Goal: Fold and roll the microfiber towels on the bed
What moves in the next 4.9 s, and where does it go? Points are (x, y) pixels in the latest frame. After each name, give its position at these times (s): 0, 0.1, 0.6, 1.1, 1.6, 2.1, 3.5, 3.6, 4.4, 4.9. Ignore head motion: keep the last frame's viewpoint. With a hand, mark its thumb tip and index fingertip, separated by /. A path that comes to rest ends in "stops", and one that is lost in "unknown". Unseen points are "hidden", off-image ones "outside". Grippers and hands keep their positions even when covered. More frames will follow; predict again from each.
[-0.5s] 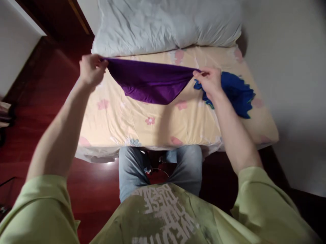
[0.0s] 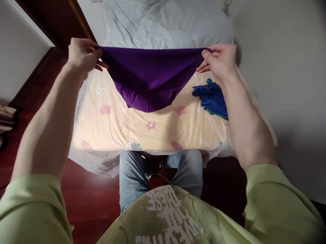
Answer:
purple microfiber towel: (152, 76) (151, 75) (150, 67) (151, 95) (153, 117) (153, 119) (154, 124) stops
left hand: (103, 47)/(100, 53) (102, 47)/(99, 51) (112, 39)/(104, 42) (122, 113)/(126, 112) (130, 120)/(133, 118) (131, 101)/(130, 101) (134, 107)/(134, 108) (136, 104)/(135, 102) (144, 122)/(144, 120) (142, 122)/(141, 121)
right hand: (197, 50)/(199, 55) (197, 49)/(199, 54) (188, 45)/(193, 46) (184, 109)/(181, 108) (176, 121)/(174, 119) (166, 102)/(168, 100) (174, 122)/(174, 126) (171, 122)/(171, 126) (173, 124)/(173, 128) (176, 118)/(176, 120)

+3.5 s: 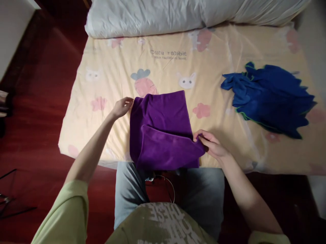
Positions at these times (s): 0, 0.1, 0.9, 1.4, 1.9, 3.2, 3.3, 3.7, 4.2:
purple microfiber towel: (163, 132) (163, 131) (163, 129) (162, 130) (160, 122) (161, 118) stops
left hand: (135, 103)/(136, 104) (139, 98)/(138, 95) (149, 127)/(149, 123) (146, 125)/(144, 124) (130, 97)/(128, 97) (135, 144)/(134, 139) (132, 145)/(131, 141) (136, 137)/(133, 133) (135, 147)/(132, 144)
right hand: (197, 138)/(194, 141) (190, 136)/(189, 140) (194, 142)/(192, 145) (199, 130)/(197, 130) (179, 91)/(182, 95) (175, 123)/(176, 112) (176, 122)/(177, 111) (181, 125)/(187, 115) (195, 140)/(196, 138)

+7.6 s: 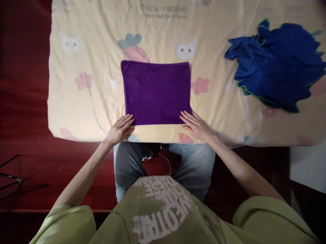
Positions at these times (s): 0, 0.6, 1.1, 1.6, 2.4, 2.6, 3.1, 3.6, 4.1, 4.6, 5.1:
purple microfiber towel: (157, 93) (156, 89) (157, 88) (156, 88) (156, 82) (156, 82) (156, 82) (157, 82) (157, 82) (156, 78) (156, 76)
left hand: (133, 129)/(136, 121) (124, 110)/(125, 107) (126, 111)/(130, 106) (129, 113)/(134, 107) (126, 93)/(125, 89) (136, 101)/(138, 92) (134, 101)/(138, 93) (133, 101)/(137, 93) (132, 101)/(135, 93) (127, 88)/(129, 85) (130, 74)/(130, 74)
right hand: (183, 126)/(177, 118) (188, 107)/(189, 107) (187, 106)/(187, 100) (186, 112)/(179, 106) (182, 93)/(187, 85) (180, 97)/(178, 88) (181, 102)/(190, 96) (190, 102)/(194, 94) (179, 104)/(174, 91) (181, 89)/(181, 84) (179, 78)/(183, 76)

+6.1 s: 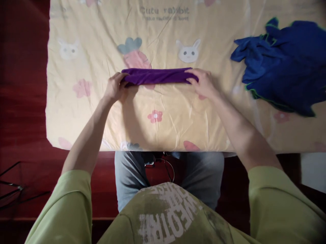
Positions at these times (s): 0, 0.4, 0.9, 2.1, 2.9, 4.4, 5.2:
purple microfiber towel: (158, 77) (158, 71) (158, 72) (172, 133) (227, 199) (61, 105) hidden
left hand: (130, 81)/(130, 77) (131, 64)/(127, 67) (156, 80)/(156, 66) (141, 120)/(146, 115) (174, 172)/(172, 163) (39, 74)/(39, 67) unknown
right hand: (186, 79)/(183, 73) (181, 69)/(184, 66) (157, 83)/(156, 67) (202, 151)/(199, 145) outside (66, 140)/(68, 140) (149, 118)/(145, 116)

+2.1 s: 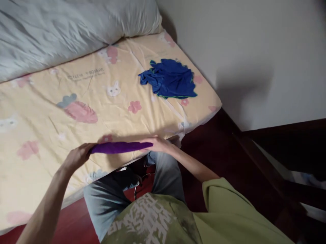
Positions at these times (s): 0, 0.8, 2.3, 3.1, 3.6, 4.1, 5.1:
purple microfiber towel: (121, 147) (167, 170) (9, 177) hidden hidden outside outside
blue towel with green trim: (172, 79) (172, 79) (172, 79) (172, 79) (170, 79) (166, 79) (78, 133)
left hand: (93, 150)/(99, 144) (136, 176)/(135, 170) outside unknown
right hand: (144, 148)/(139, 145) (195, 176)/(193, 165) (21, 211)/(24, 211) (101, 146)/(99, 146) (169, 95)/(168, 95) (169, 62)/(167, 61) (106, 121)/(125, 115)

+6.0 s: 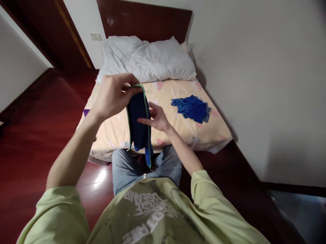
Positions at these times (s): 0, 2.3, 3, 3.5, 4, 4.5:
blue towel with green trim: (140, 122) (120, 131) (136, 122) (139, 120) stops
left hand: (137, 88)/(136, 88) (34, 126)/(39, 124) (102, 106)/(101, 107) (110, 103)/(109, 104) (136, 112)/(135, 108) (130, 108)/(128, 104)
right hand: (138, 120)/(142, 113) (199, 116)/(199, 119) (166, 102)/(167, 103) (164, 100)/(165, 103) (140, 110)/(140, 106) (142, 109)/(143, 105)

